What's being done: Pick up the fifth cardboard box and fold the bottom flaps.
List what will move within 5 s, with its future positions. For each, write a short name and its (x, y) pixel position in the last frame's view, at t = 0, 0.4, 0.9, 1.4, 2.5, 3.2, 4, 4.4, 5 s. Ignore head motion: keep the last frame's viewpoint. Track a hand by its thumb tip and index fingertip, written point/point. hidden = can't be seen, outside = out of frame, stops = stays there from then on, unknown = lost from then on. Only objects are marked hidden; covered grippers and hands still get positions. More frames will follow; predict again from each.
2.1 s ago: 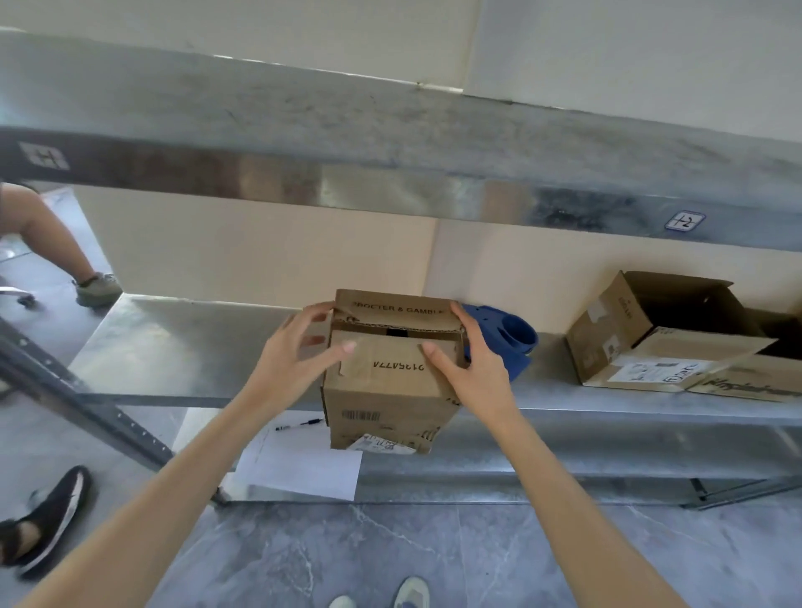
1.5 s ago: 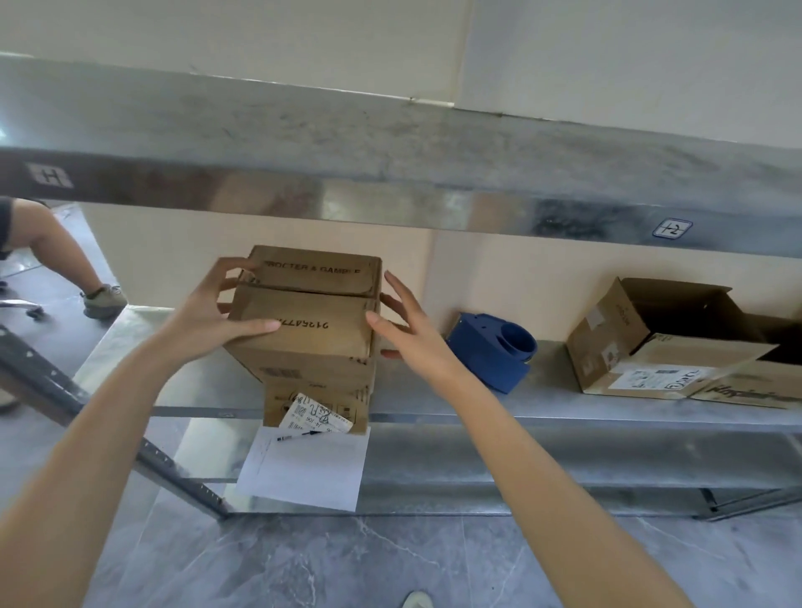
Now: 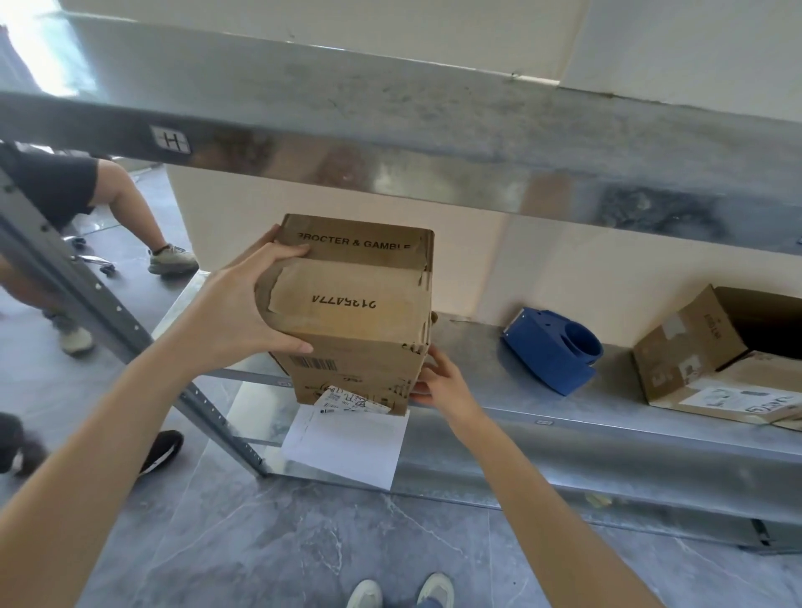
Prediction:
brown Procter & Gamble cardboard box: (356, 313) (352, 319) (354, 321) (424, 325) (412, 353) (406, 352) (426, 352) (435, 349) (440, 348)
left hand: (310, 352)/(311, 246) (306, 354)/(309, 252) (313, 349)/(312, 253) (390, 357)/(386, 269) (385, 382)/(377, 298) (379, 362)/(360, 277) (365, 400)/(362, 362) (393, 414)/(366, 361) (400, 416)/(373, 367)
right hand: (419, 374)/(412, 347) (400, 396)/(414, 344) (420, 399)/(416, 346) (489, 402)/(475, 363) (488, 415)/(463, 373) (406, 354)/(415, 298) (448, 355)/(449, 296) (460, 342)/(454, 285) (472, 331)/(462, 279)

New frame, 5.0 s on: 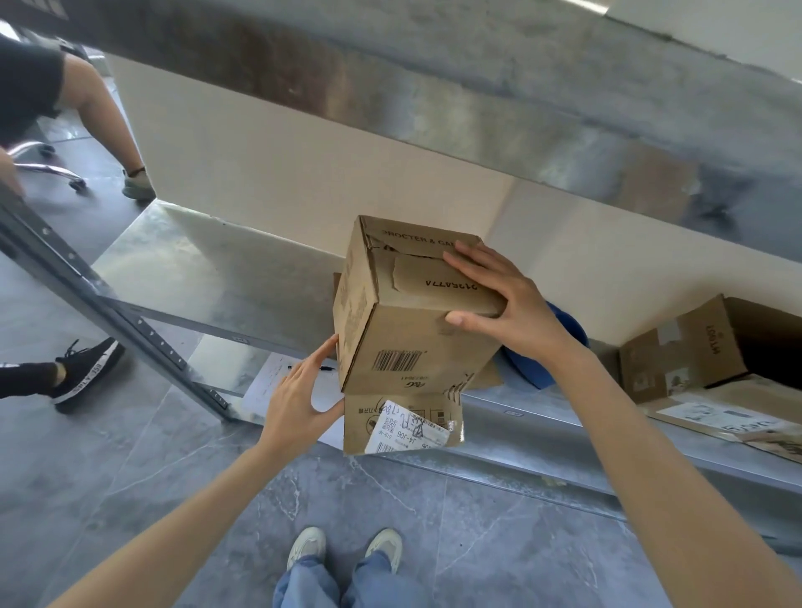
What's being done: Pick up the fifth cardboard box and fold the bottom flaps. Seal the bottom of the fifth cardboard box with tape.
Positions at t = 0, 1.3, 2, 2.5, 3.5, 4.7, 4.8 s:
brown Procter & Gamble cardboard box: (411, 326) (376, 316) (369, 317) (369, 317) (382, 325) (359, 332) (358, 332)
blue tape dispenser: (546, 350) (546, 350) (546, 350) (546, 350) (529, 334) (370, 266) (370, 265)
left hand: (358, 393)/(337, 336) (268, 360)/(306, 322) (365, 332)/(357, 254) (365, 312)/(361, 256) (366, 314)/(364, 261) (326, 308)/(322, 242) (316, 294)/(321, 238)
right hand: (449, 313)/(448, 251) (385, 325)/(406, 261) (370, 331)/(390, 266) (372, 319)/(389, 262) (512, 334)/(534, 290) (361, 290)/(350, 217) (361, 289)/(347, 216)

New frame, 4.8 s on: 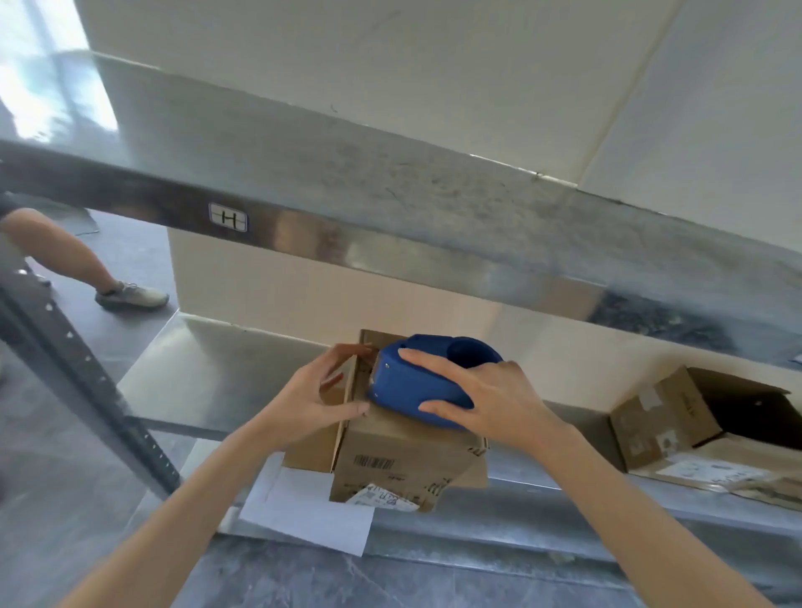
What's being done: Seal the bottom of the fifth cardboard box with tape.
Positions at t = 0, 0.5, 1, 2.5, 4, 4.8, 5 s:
brown Procter & Gamble cardboard box: (403, 431) (408, 425) (408, 425) (408, 425) (408, 425) (418, 425) (419, 424)
blue tape dispenser: (434, 377) (441, 375) (469, 368) (493, 384) (487, 383) (509, 385) (533, 387)
left hand: (372, 402)/(370, 350) (361, 361)/(399, 338) (344, 351)/(348, 310) (355, 360)/(339, 331) (343, 387)/(328, 377) (400, 394)/(400, 347) (403, 394)/(399, 344)
right hand: (426, 398)/(414, 340) (425, 398)/(407, 344) (455, 384)/(437, 333) (454, 377)/(436, 350) (454, 377)/(436, 349) (469, 373)/(449, 346) (494, 378)/(474, 349)

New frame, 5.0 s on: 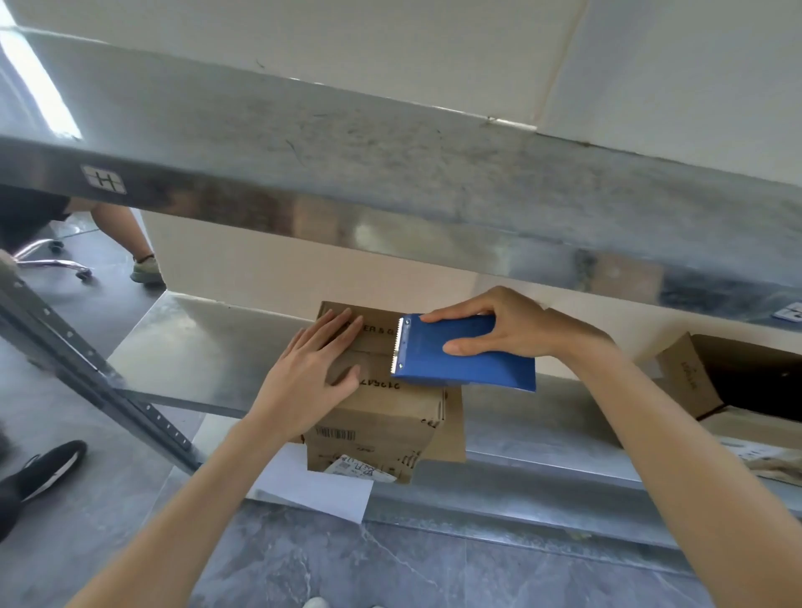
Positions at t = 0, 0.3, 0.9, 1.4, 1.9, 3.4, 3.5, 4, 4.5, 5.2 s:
blue tape dispenser: (462, 352) (503, 362) (544, 357) (514, 368) (491, 373) (511, 387) stops
left hand: (359, 364)/(357, 314) (357, 363)/(359, 313) (354, 364)/(358, 316) (365, 365)/(360, 313) (367, 368)/(363, 318) (369, 369)/(362, 318) (368, 370)/(361, 318) (362, 371)/(357, 315) (361, 382)/(362, 325) (354, 364)/(342, 311)
right hand: (442, 346)/(423, 315) (485, 356)/(465, 327) (521, 353)/(496, 321) (482, 360)/(471, 331) (478, 365)/(475, 332) (428, 335)/(425, 313) (405, 342)/(404, 314) (411, 346)/(417, 311) (387, 377)/(372, 338) (410, 360)/(419, 318)

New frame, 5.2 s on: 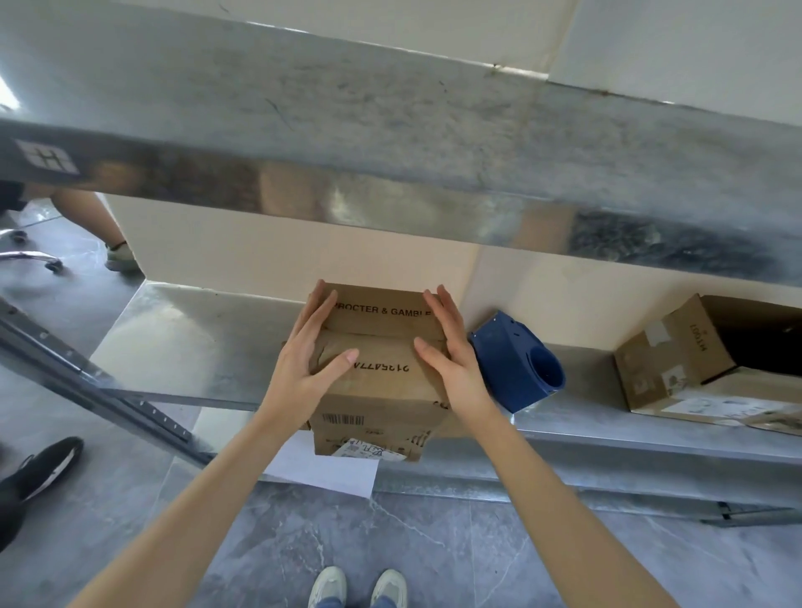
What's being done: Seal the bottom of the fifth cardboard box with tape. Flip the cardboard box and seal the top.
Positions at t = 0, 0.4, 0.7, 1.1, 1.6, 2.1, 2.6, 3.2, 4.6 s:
brown Procter & Gamble cardboard box: (380, 371) (376, 372) (372, 370) (377, 372) (397, 380) (425, 391) stops
blue tape dispenser: (516, 360) (516, 360) (516, 360) (516, 360) (516, 360) (524, 361) (525, 361) (561, 345) (587, 375)
left hand: (358, 349)/(339, 293) (369, 365)/(360, 311) (363, 367)/(355, 308) (363, 367)/(355, 309) (422, 359)/(379, 313) (449, 390)/(403, 341) (444, 396)/(398, 346) (467, 348)/(450, 308) (421, 403)/(418, 368)
right hand: (415, 340)/(422, 295) (383, 358)/(376, 315) (383, 347)/(379, 308) (405, 338)/(396, 304) (493, 336)/(482, 305) (498, 374)/(504, 321) (520, 366)/(503, 316) (538, 358)/(536, 302) (572, 386)/(555, 358)

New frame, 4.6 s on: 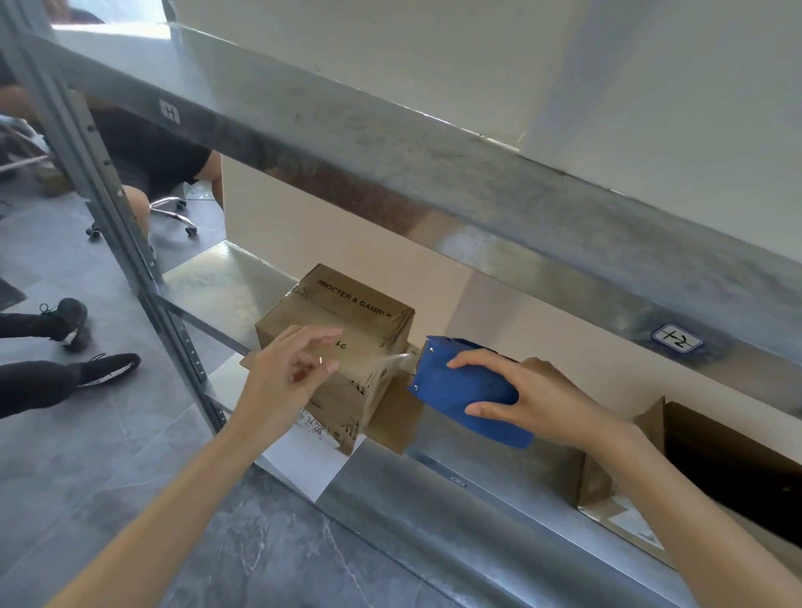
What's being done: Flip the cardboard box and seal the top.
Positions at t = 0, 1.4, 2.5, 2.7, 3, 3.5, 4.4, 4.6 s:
brown Procter & Gamble cardboard box: (340, 353) (338, 353) (327, 350) (319, 350) (318, 349) (315, 348) stops
blue tape dispenser: (471, 389) (469, 375) (440, 364) (419, 356) (417, 349) (458, 330) (422, 353) (425, 356)
left hand: (336, 362)/(343, 332) (362, 379)/(357, 358) (336, 390)/(346, 341) (320, 387)/(333, 338) (320, 387)/(334, 340) (312, 388)/(324, 344) (312, 379)/(311, 338) (307, 382)/(302, 344)
right hand: (468, 405)/(454, 368) (466, 390)/(450, 350) (433, 380)/(410, 344) (419, 372)/(393, 338) (419, 366)/(393, 332) (459, 345)/(432, 313) (434, 383)/(407, 336) (433, 383)/(407, 336)

